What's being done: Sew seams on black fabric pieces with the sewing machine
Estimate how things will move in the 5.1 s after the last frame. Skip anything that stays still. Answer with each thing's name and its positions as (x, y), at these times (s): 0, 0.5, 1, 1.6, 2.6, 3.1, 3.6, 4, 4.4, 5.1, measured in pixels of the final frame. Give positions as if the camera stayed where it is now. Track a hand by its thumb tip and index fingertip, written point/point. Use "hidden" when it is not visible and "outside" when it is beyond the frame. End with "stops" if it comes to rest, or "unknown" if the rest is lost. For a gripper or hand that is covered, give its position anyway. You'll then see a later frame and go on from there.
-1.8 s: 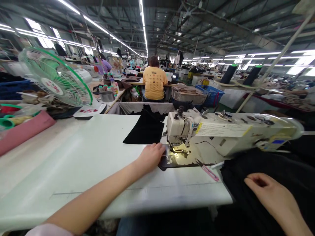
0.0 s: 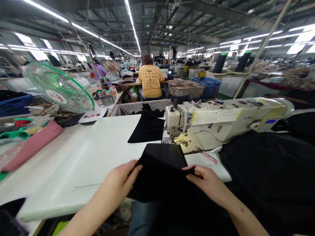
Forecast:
black fabric piece: (163, 176) (164, 166) (162, 165) (168, 169) (178, 170) (178, 172) (169, 170) (166, 170) (154, 165) (156, 174)
left hand: (140, 167)/(139, 175) (149, 149)/(150, 153) (150, 147)/(148, 149) (151, 149)/(149, 151) (151, 149)/(151, 149) (150, 147)/(148, 149) (148, 146)/(141, 147) (148, 148)/(136, 150) (142, 138)/(131, 141) (168, 141)/(168, 141)
right hand: (186, 175)/(182, 175) (183, 151)/(182, 154) (184, 153)/(184, 155) (188, 148)/(189, 148) (207, 157)/(207, 156) (204, 158)/(206, 156) (202, 155)/(202, 154) (200, 152)/(201, 156) (193, 156)/(196, 156) (190, 184)/(182, 184)

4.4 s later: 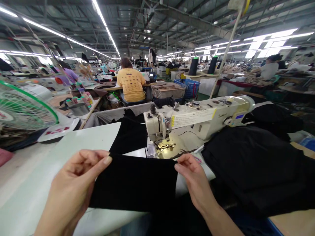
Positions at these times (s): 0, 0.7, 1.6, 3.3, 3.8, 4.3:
black fabric piece: (135, 184) (142, 191) (140, 167) (130, 136) stops
black fabric piece: hidden hidden hidden (177, 200) (162, 196) (152, 193)
left hand: (114, 157)/(98, 164) (153, 150)/(152, 150) (162, 189)/(166, 183) (149, 172)/(154, 169) unknown
right hand: (176, 166)/(179, 164) (178, 196)/(168, 198) (172, 181)/(164, 180) unknown

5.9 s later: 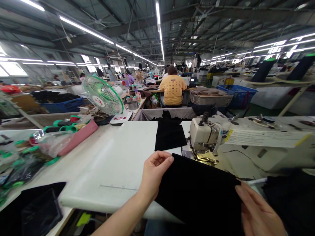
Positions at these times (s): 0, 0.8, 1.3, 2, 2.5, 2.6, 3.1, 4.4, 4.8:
black fabric piece: (199, 195) (188, 193) (176, 196) (177, 187) (178, 166) (176, 156) (174, 138) (166, 130) (166, 130)
black fabric piece: hidden hidden hidden hidden hidden hidden hidden (284, 220) (231, 213)
left hand: (174, 158)/(170, 158) (172, 161)/(164, 157) (188, 154)/(187, 153) (192, 152)/(192, 150) (198, 198)/(210, 196) (197, 184)/(205, 184) (192, 157)/(198, 159) (231, 172)/(230, 174) unknown
right hand: (236, 187)/(234, 183) (233, 180)/(230, 180) (214, 215)/(212, 215) (220, 215)/(209, 209) (214, 198)/(202, 191) (209, 186)/(199, 182) (215, 165)/(211, 160) outside/(287, 215) unknown

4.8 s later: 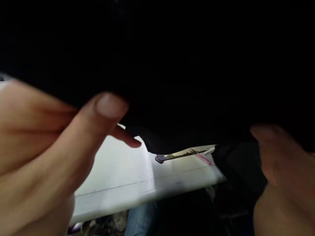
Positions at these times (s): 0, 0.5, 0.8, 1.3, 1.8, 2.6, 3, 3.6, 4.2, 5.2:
black fabric piece: (187, 181) (161, 188) (158, 180) (162, 178) (166, 181) (165, 182) (157, 181) (156, 183) (148, 182) (152, 176)

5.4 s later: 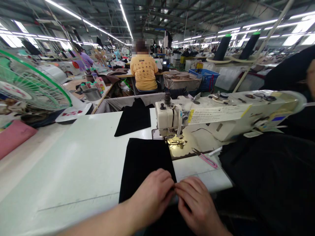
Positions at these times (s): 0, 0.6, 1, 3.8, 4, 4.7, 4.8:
black fabric piece: (146, 167) (143, 138) (141, 133) (133, 125) stops
black fabric piece: hidden hidden hidden hidden (150, 208) (152, 188) (153, 190)
left hand: (169, 182)/(173, 181) (162, 155)/(167, 155) (156, 148)/(163, 141) unknown
right hand: (184, 195)/(173, 192) (171, 153)/(166, 153) (187, 159)/(182, 153) unknown

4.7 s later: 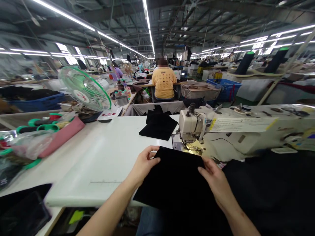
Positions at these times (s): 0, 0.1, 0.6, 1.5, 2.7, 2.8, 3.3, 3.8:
black fabric piece: (175, 180) (176, 181) (179, 186) (177, 185) (170, 174) (169, 174) (168, 159) (166, 138)
left hand: (161, 159)/(161, 151) (162, 159)/(160, 151) (158, 155)/(156, 156) (157, 155)/(147, 155) (182, 144)/(182, 142) (182, 143)/(182, 141) (189, 186)/(194, 187) (182, 155)/(186, 156)
right hand: (198, 164)/(197, 160) (201, 164)/(200, 161) (211, 167)/(211, 164) (208, 163)/(210, 165) (203, 192)/(196, 193) (202, 192)/(196, 192) (199, 182)/(190, 180) (190, 155)/(185, 155)

